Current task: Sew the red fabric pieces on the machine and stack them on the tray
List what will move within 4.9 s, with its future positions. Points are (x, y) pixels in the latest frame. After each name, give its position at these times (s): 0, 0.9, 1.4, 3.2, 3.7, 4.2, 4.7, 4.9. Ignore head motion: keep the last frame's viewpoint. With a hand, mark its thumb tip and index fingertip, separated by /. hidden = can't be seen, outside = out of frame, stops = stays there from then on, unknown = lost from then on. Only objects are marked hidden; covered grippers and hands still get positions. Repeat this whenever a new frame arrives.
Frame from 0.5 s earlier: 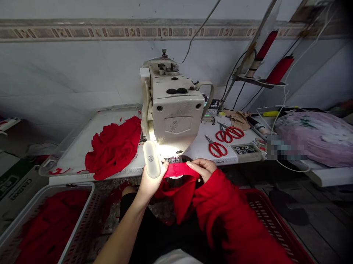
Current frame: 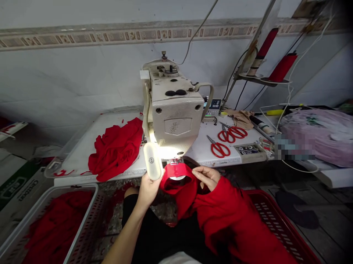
red fabric piece: (181, 189) (179, 219) (175, 212) (177, 182) (157, 195) (180, 206) (177, 205) (175, 201)
bunch of red fabric pieces: (234, 224) (246, 231) (236, 224) (230, 218) (232, 223) (235, 222) (234, 229) (232, 231)
right hand: (193, 171)/(193, 173) (192, 200)/(193, 205) (179, 202)/(175, 189) (191, 170)/(190, 171) (175, 191)/(178, 198) (179, 219)/(189, 229) (185, 190)/(186, 197) (187, 183)/(187, 190)

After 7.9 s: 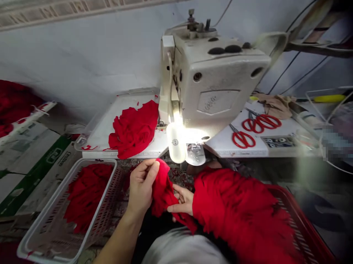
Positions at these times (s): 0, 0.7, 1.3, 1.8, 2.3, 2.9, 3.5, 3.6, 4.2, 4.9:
red fabric piece: (164, 192) (191, 193) (194, 198) (196, 189) (195, 183) (200, 188) (197, 184) (197, 184) (199, 175) (174, 172)
bunch of red fabric pieces: (240, 213) (256, 213) (264, 220) (264, 224) (263, 216) (272, 225) (266, 219) (266, 219) (263, 209) (254, 205)
left hand: (157, 165)/(158, 166) (191, 182)/(187, 180) (194, 185)/(191, 182) (187, 174)/(193, 173) (190, 159)/(186, 165) (185, 177)/(194, 172) (188, 162)/(189, 169) (188, 161)/(189, 169) unknown
right hand: (170, 207)/(166, 182) (192, 192)/(192, 190) (200, 185)/(201, 190) (207, 172)/(205, 177) (206, 158)/(207, 165) (210, 174)/(211, 183) (208, 159)/(208, 167) (208, 159)/(209, 167) (212, 146)/(212, 154) (195, 176)/(195, 180)

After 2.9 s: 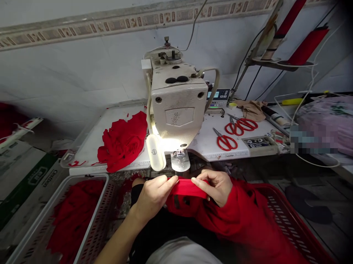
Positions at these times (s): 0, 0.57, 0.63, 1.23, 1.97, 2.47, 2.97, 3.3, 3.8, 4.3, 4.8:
red fabric piece: (185, 194) (182, 189) (183, 189) (185, 180) (163, 180) (180, 192) (183, 197) (179, 190) (183, 177) (177, 177) (175, 183)
bunch of red fabric pieces: (245, 220) (242, 215) (242, 215) (240, 207) (235, 204) (236, 209) (240, 216) (238, 214) (238, 205) (234, 206) (233, 210)
left hand: (171, 184)/(179, 178) (173, 169)/(175, 176) (173, 168)/(175, 175) unknown
right hand: (193, 178)/(196, 187) (191, 164)/(193, 172) (191, 164)/(193, 172) (194, 152)/(196, 159) (182, 182)/(183, 186) (182, 204)/(193, 214) (190, 181)/(192, 189) (189, 173)/(190, 178) (194, 154)/(194, 159) (198, 165)/(197, 165) (169, 211)/(168, 201)

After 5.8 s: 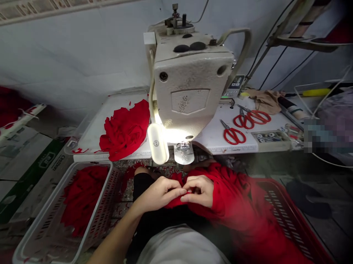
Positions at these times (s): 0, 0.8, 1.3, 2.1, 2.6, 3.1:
red fabric piece: (178, 192) (181, 180) (186, 172) (179, 172) (186, 184) (186, 175)
bunch of red fabric pieces: (243, 209) (245, 212) (244, 206) (239, 208) (253, 218) (252, 210)
left hand: (185, 191)/(177, 202) (174, 162)/(175, 166) unknown
right hand: (182, 196)/(183, 193) (194, 162)/(195, 168) (200, 150)/(201, 156) (201, 151)/(195, 161) (197, 173)/(199, 179) (203, 150)/(200, 147)

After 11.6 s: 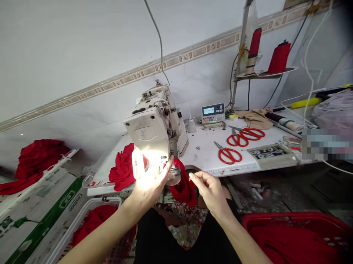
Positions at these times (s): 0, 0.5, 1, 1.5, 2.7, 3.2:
red sewing thread: (182, 169) (187, 174) (177, 161) (170, 177) (169, 169) (168, 171)
right hand: (190, 175)/(192, 185) (198, 180)/(200, 189) (185, 162)/(187, 169) (175, 173)/(175, 180) (177, 162)/(174, 168) (176, 162)/(173, 168)

